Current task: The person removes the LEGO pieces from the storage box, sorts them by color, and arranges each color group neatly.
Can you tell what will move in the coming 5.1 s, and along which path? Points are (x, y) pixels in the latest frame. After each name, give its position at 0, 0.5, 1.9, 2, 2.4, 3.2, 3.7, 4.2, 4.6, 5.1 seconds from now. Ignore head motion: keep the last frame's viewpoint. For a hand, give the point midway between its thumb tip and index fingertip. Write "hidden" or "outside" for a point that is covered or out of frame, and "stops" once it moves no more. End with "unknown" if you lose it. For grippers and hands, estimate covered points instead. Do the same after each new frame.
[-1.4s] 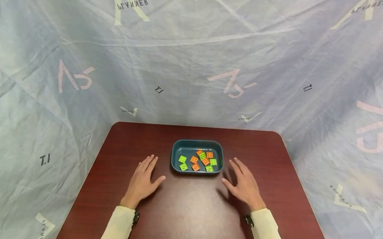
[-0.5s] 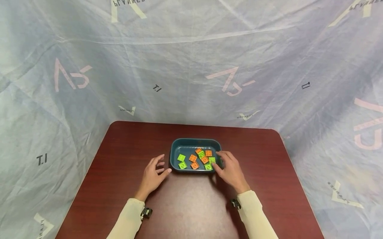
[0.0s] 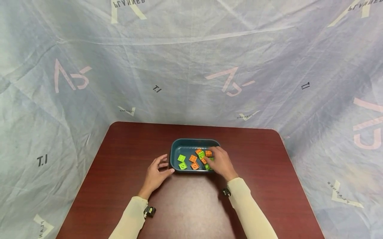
right hand: (207, 155) (202, 154) (200, 155) (199, 155) (199, 156) (200, 153) (199, 154) (199, 153) (198, 154) (196, 155)

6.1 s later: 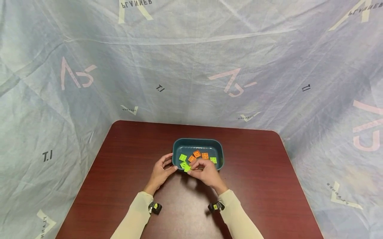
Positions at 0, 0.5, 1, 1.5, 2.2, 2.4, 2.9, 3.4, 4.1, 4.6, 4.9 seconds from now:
lime green square LEGO piece: (188, 169) (185, 180) (181, 186) stops
right hand: (190, 172) (187, 184) (183, 192) (181, 193) (180, 192) (179, 191) (180, 185) (181, 175) (183, 159) (183, 156) (181, 156)

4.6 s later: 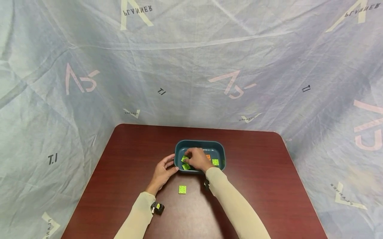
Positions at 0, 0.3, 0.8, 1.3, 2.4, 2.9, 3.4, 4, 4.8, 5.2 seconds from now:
lime green square LEGO piece: (185, 159) (185, 160) (185, 160) (185, 159) (185, 157) (185, 159) (187, 164) (193, 184) (194, 190) (193, 190)
right hand: (184, 158) (183, 158) (183, 160) (183, 160) (183, 157) (183, 159) (185, 166) (191, 185) (191, 192) (190, 190)

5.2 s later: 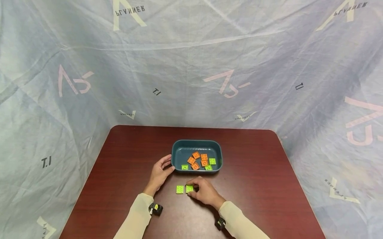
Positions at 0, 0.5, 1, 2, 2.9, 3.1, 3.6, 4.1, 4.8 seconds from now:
right hand: (187, 190) (186, 190) (188, 186) (185, 169) (183, 166) stops

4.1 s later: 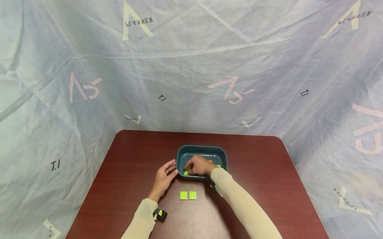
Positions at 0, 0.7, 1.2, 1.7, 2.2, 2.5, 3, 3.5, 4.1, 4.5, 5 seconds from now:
lime green square LEGO piece: (187, 173) (186, 173) (187, 172) (188, 172) (190, 169) (191, 169) (194, 169) (197, 168) (203, 177) (207, 185) (209, 197)
right hand: (186, 173) (186, 173) (187, 173) (188, 172) (190, 168) (191, 169) (192, 169) (195, 168) (202, 179) (207, 186) (208, 197)

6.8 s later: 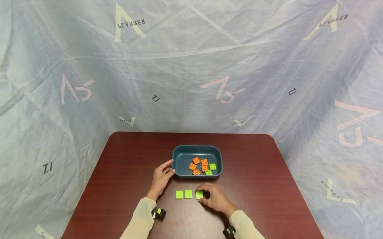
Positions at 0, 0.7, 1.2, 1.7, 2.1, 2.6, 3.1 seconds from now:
right hand: (198, 196) (197, 196) (199, 195) (202, 191) (203, 184) (202, 168) (198, 162)

